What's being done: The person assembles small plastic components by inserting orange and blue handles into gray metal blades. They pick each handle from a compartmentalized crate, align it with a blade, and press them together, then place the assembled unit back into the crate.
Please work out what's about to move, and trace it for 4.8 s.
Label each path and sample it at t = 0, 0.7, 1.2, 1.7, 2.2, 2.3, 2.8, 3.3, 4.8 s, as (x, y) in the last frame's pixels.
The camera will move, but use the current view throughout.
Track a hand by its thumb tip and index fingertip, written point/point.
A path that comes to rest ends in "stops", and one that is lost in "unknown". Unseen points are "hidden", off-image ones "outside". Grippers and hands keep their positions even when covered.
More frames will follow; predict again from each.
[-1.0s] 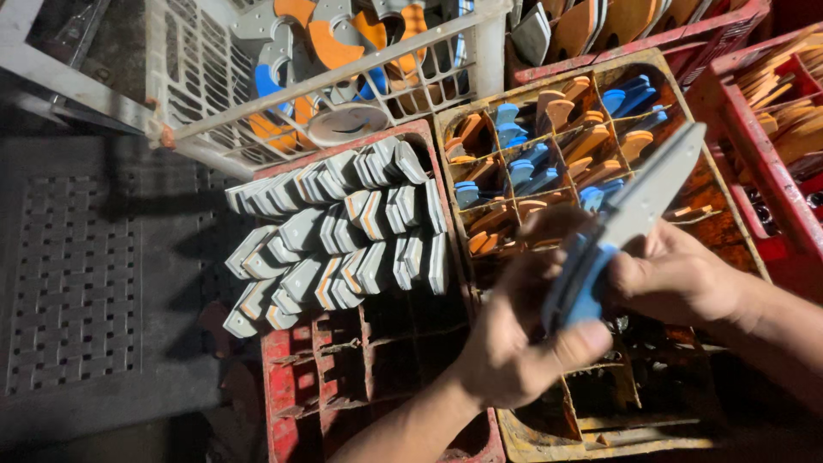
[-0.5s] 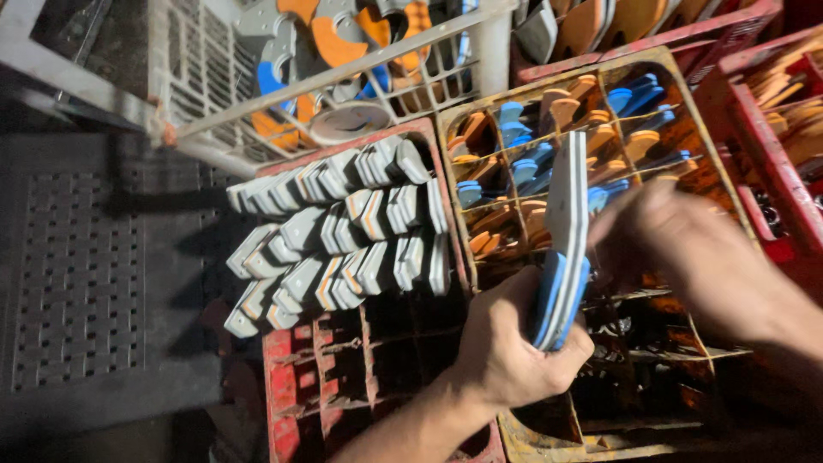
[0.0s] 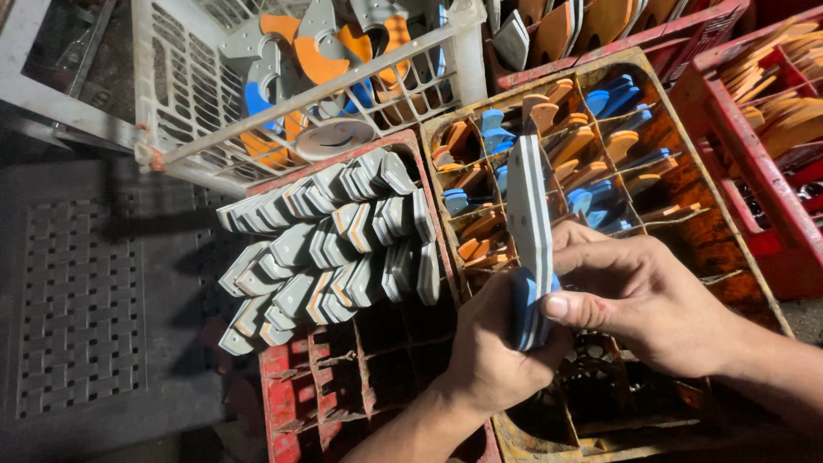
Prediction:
gray blade with blue handle: (532, 244) (587, 240) (592, 301) (597, 254) (586, 254) (586, 253) (608, 270) (598, 246) hidden
left hand: (566, 320)/(547, 295) (554, 324)/(533, 292) (468, 265)/(485, 310) (531, 300)/(513, 274) (563, 347)/(525, 329) (569, 354)/(528, 333) (583, 374)/(569, 331) (578, 366)/(556, 312) (245, 351)/(206, 309)
right hand: (556, 314)/(527, 301) (595, 304)/(635, 325) (555, 370)/(550, 364) (573, 323)/(577, 316) (579, 311)/(617, 330) (579, 310)/(615, 331) (621, 339)/(615, 338) (609, 322)/(598, 298) (510, 293)/(500, 266)

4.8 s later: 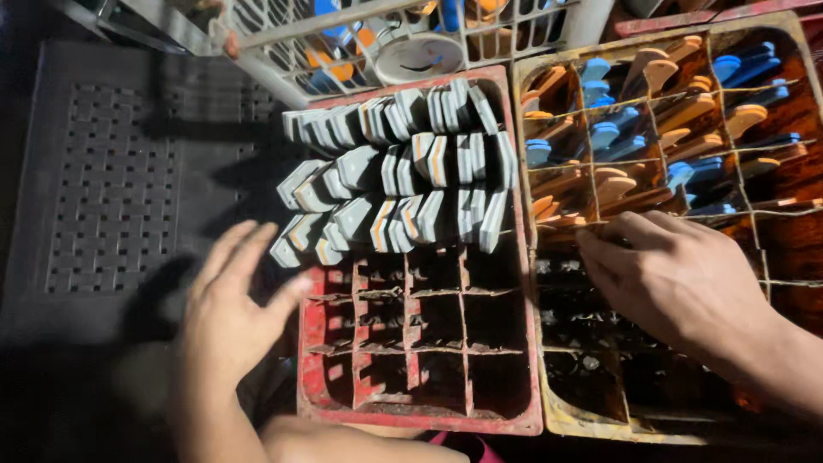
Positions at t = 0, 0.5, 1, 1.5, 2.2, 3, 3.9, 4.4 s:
orange plastic handle: hidden hidden (635, 223) (665, 233) (692, 240) (692, 265) (688, 274) (678, 274)
gray hooked metal blade: hidden hidden hidden hidden (479, 244) (753, 228) (655, 213) (656, 218)
left hand: (298, 273)/(265, 222) (300, 263)/(280, 219) (457, 288)/(448, 227) (470, 253)/(481, 199) (492, 304)/(456, 251) (757, 248)/(726, 147) (684, 275)/(685, 253) (688, 279)/(684, 251)
right hand: (591, 263)/(585, 232) (578, 258)/(593, 240) (691, 229)/(687, 185) (699, 254)/(684, 203) (719, 256)/(687, 212) (701, 279)/(682, 197) (688, 257)/(672, 221) (687, 257)/(667, 224)

